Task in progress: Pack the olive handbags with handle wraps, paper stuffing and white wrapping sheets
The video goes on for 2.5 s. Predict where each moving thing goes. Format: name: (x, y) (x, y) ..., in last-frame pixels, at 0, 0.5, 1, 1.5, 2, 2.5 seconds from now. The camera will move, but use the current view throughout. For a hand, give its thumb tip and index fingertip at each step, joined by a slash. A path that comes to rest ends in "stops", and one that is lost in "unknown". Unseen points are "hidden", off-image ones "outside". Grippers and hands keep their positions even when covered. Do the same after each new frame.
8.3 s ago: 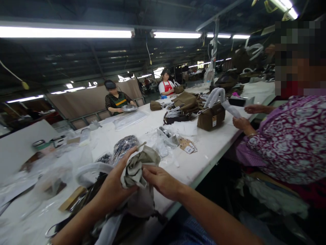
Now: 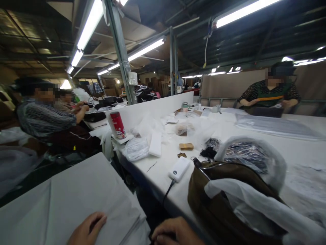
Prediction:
grey-white stuffing paper sheet: (76, 201) (58, 227) (57, 229) (53, 233) (54, 230) outside
left hand: (107, 218)/(108, 219) (127, 237)/(127, 216) (125, 227)/(126, 229) (116, 221)/(115, 214) (111, 217)/(109, 215) (113, 214)/(119, 217)
right hand: (159, 241)/(151, 241) (156, 233)/(149, 238) (153, 232)/(146, 232) (149, 231)/(143, 232) (141, 207)/(137, 208) (123, 180)/(114, 192)

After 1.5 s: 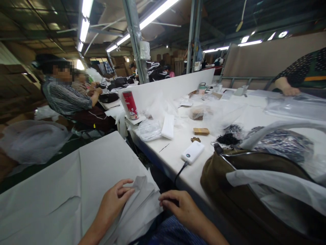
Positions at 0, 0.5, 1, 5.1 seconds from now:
olive handbag with wrapped handles: (257, 194) (257, 194) (257, 194) (223, 173)
grey-white stuffing paper sheet: (84, 191) (84, 189) (60, 203) hidden
left hand: (134, 188)/(132, 182) (129, 185)/(127, 183) (132, 184)/(136, 186) (279, 151)/(258, 161)
right hand: (163, 201)/(158, 201) (157, 182)/(152, 182) (138, 157)/(130, 165) unknown

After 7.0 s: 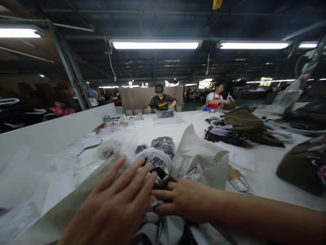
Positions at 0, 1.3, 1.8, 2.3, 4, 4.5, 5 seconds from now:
grey-white stuffing paper sheet: (168, 204) (154, 198) (155, 194) (155, 195) (166, 189) (159, 192) (157, 187)
dark patterned bear charm: hidden (129, 186) (126, 175) (125, 166) (141, 159) stops
right hand: (170, 212)/(156, 211) (169, 216)/(160, 215) (168, 215)/(159, 214) (170, 216)/(159, 215) (166, 176)/(164, 173) (173, 181)/(162, 179) (175, 179)/(166, 174)

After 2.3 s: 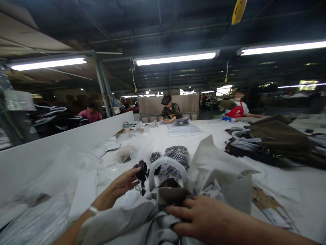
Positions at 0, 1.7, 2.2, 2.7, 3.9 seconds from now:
olive handbag with wrapped handles: (171, 191) (171, 191) (171, 191) (171, 191) (154, 236)
grey-white stuffing paper sheet: (171, 208) (183, 202) (175, 204) (173, 199) (158, 190)
dark patterned bear charm: (141, 171) (164, 185) stops
left hand: (139, 166)/(140, 166) (172, 215)/(179, 204) unknown
right hand: (186, 235)/(175, 231) (182, 188)/(180, 185) (190, 195)/(179, 191) (192, 194)/(182, 186) (152, 208)/(138, 174)

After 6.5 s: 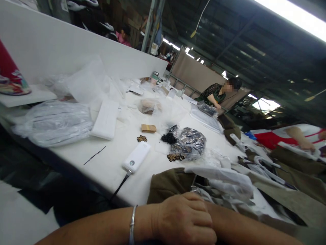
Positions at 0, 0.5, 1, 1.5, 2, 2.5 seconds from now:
olive handbag with wrapped handles: (176, 191) (177, 191) (200, 201) (218, 207) (235, 195) (235, 195)
grey-white stuffing paper sheet: hidden hidden (281, 207) (266, 212) outside (298, 221)
left hand: outside/(206, 238) outside/(206, 230) (213, 230)/(202, 221) (211, 191)/(218, 191) outside (287, 199)/(273, 188)

